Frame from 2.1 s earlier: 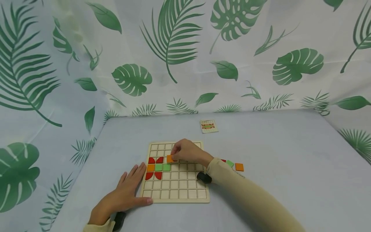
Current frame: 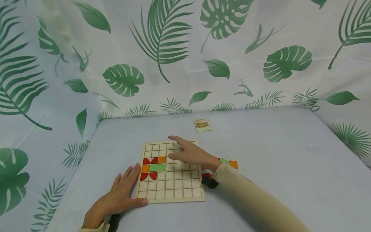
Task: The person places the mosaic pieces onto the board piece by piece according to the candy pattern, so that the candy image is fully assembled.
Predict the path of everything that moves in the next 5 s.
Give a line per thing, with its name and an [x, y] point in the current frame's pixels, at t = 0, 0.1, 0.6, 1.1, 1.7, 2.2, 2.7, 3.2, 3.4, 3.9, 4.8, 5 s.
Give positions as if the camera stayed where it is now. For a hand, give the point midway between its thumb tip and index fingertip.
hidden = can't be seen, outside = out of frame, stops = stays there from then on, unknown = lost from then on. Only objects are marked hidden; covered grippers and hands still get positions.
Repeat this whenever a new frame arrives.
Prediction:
orange square tile: [234, 164] [234, 164] [234, 164] [234, 164] [234, 164] [234, 164] [234, 162] [218, 159] [212, 160] [197, 161] [169, 167] [165, 169]
right hand: [174, 145] [178, 144] [198, 144] [219, 145] [233, 155] [239, 165] [239, 162] [226, 157] [219, 158] [205, 160] [178, 165] [174, 168]

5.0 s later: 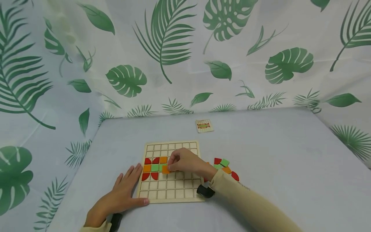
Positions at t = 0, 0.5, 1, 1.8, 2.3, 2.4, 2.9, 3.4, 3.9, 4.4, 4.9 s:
orange square tile: [206, 166] [206, 166] [206, 166] [206, 166] [206, 166] [206, 166] [206, 166] [206, 166] [206, 166] [202, 162] [191, 161]
right hand: [175, 168] [171, 173] [171, 173] [173, 172] [184, 161] [188, 160] [205, 157] [209, 163] [212, 166] [207, 160] [197, 158]

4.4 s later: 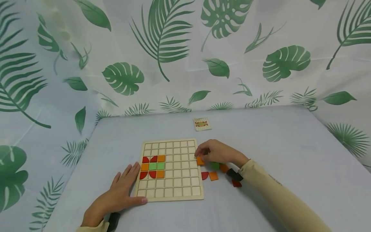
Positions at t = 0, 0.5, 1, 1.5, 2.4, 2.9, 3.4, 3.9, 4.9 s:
orange square tile: [201, 160] [189, 159] [181, 155] [172, 154] [169, 158] stops
right hand: [205, 158] [196, 156] [189, 153] [181, 152] [177, 156] [177, 156] [175, 152] [182, 151] [220, 152]

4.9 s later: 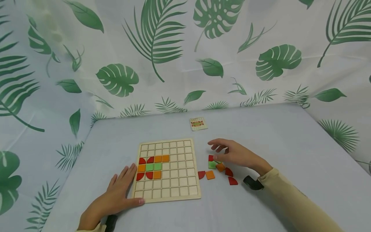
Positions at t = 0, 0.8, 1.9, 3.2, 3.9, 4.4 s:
green square tile: hidden [218, 159] [217, 160] [184, 155] [171, 157] [166, 162]
right hand: [216, 151] [225, 159] [224, 156] [192, 152] [179, 155] [173, 159]

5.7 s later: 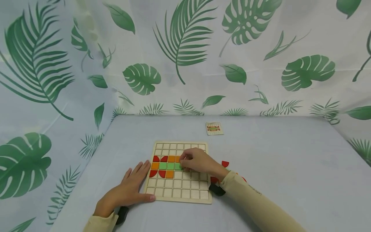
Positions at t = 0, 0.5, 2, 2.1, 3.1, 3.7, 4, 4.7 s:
orange square tile: [235, 176] [235, 176] [235, 176] [235, 176] [236, 177] [230, 172] [217, 170] [198, 171]
right hand: [187, 162] [189, 162] [231, 166] [233, 168] [241, 177] [236, 171] [225, 169] [206, 171]

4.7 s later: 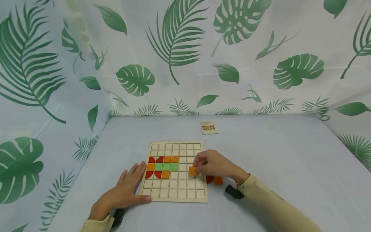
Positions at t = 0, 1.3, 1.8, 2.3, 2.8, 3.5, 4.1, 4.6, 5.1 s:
orange square tile: [193, 171] [174, 174] stops
right hand: [201, 170] [183, 172] [183, 173] [182, 173] [183, 171] [205, 157] [228, 163] [226, 163] [225, 156]

